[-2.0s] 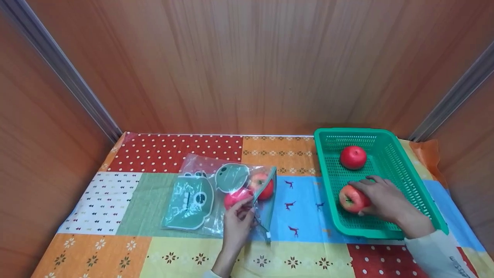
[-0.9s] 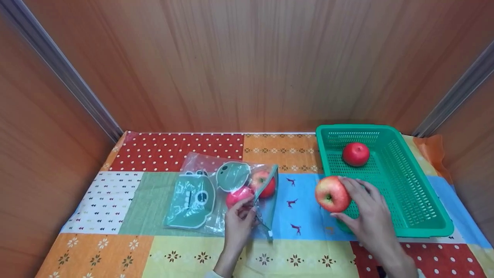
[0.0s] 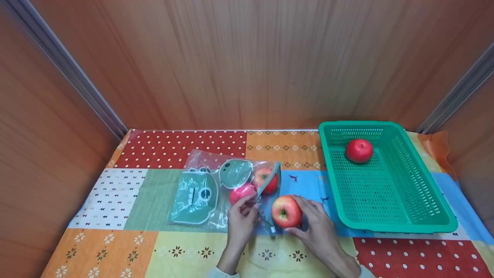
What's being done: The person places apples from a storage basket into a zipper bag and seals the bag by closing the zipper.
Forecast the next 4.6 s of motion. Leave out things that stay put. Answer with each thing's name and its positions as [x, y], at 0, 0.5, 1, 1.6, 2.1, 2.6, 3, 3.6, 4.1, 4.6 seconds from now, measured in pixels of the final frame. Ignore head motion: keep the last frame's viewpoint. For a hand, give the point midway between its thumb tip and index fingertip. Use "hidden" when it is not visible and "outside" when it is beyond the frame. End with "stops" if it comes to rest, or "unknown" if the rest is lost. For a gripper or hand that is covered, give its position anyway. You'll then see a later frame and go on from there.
red-yellow apple: [286, 212] [279, 205] [273, 206] [271, 204] [263, 200] [247, 198] stops
right hand: [285, 213] [278, 206] [270, 205] [268, 205] [266, 202] [258, 201] [271, 201] [318, 193] [358, 175] [370, 161]

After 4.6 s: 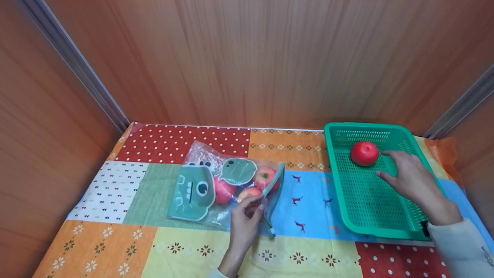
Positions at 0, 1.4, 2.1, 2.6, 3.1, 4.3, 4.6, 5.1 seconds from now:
deep red apple: [364, 154] [362, 153] [361, 156] [361, 156] [360, 157] [360, 173] [359, 175] [361, 189]
right hand: [376, 164] [361, 155] [360, 155] [359, 156] [358, 157] [356, 171] [357, 173] [356, 186]

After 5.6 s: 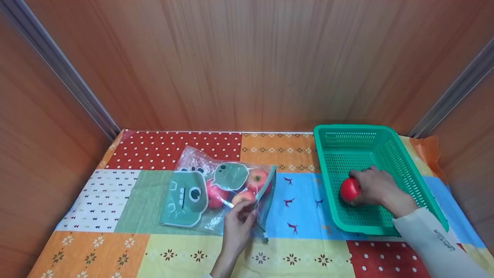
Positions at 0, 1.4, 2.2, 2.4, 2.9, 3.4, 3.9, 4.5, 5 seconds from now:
deep red apple: [352, 191] [304, 203] [280, 212] [279, 211] [271, 206] [268, 203] [262, 200] [246, 196] [243, 199]
right hand: [348, 193] [300, 207] [276, 215] [274, 213] [268, 208] [263, 203] [258, 199] [249, 195] [246, 195]

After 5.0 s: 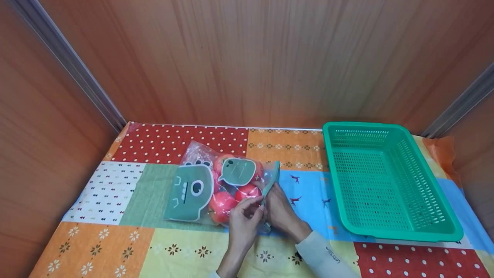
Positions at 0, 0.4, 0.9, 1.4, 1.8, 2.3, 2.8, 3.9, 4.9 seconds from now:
left hand: [260, 202] [260, 202] [260, 202] [259, 202] [259, 203] [259, 204] [259, 203] [262, 225] [256, 236]
right hand: [251, 192] [261, 192] [277, 179] [276, 167] [275, 165] [272, 164] [271, 166] [274, 164] [277, 164]

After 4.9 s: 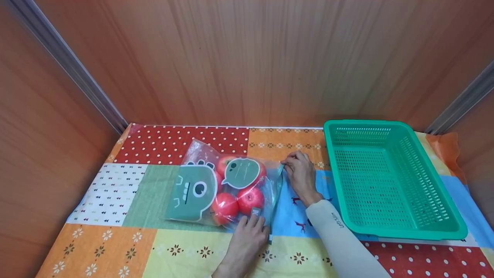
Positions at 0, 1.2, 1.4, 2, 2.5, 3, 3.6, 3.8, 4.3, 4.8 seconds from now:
red-yellow apple: [224, 208] [224, 208] [224, 208] [215, 201] [203, 195] [199, 194] [204, 199] [205, 198] [217, 195] [225, 193]
deep red apple: [250, 201] [250, 201] [250, 201] [243, 196] [252, 177] [251, 180] [250, 179] [255, 175] [266, 170] [275, 170]
clear zipper bag with green cartoon print: [225, 188] [225, 189] [225, 189] [223, 186] [220, 180] [219, 180] [232, 182] [234, 179] [241, 177] [252, 174]
left hand: [258, 236] [252, 243] [254, 243] [239, 223] [218, 199] [211, 189] [194, 181] [190, 178] [186, 169] [191, 160]
right hand: [278, 163] [281, 163] [281, 163] [278, 163] [273, 162] [268, 175] [275, 167] [282, 160] [299, 149] [314, 145]

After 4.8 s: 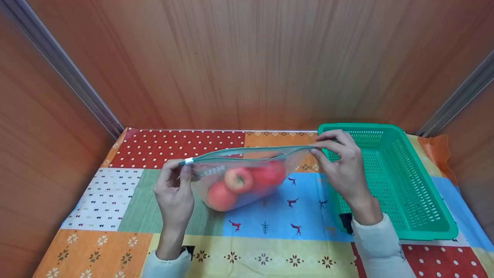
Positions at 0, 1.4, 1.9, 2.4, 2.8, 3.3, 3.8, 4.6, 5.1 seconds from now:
red-yellow apple: [221, 196] [249, 203] [253, 208] [254, 209] [255, 209] [255, 208] [253, 206] [252, 201] [253, 200]
deep red apple: [269, 173] [302, 185] [306, 185] [309, 187] [310, 189] [311, 191] [310, 198] [307, 212] [298, 212]
clear zipper bag with green cartoon print: [247, 177] [279, 179] [283, 183] [285, 184] [286, 183] [287, 183] [287, 187] [290, 194] [277, 192]
left hand: [187, 164] [217, 151] [224, 155] [223, 155] [226, 154] [225, 154] [227, 156] [232, 155] [235, 155]
right hand: [308, 149] [351, 151] [357, 150] [359, 151] [356, 148] [351, 147] [343, 148] [346, 158] [279, 174]

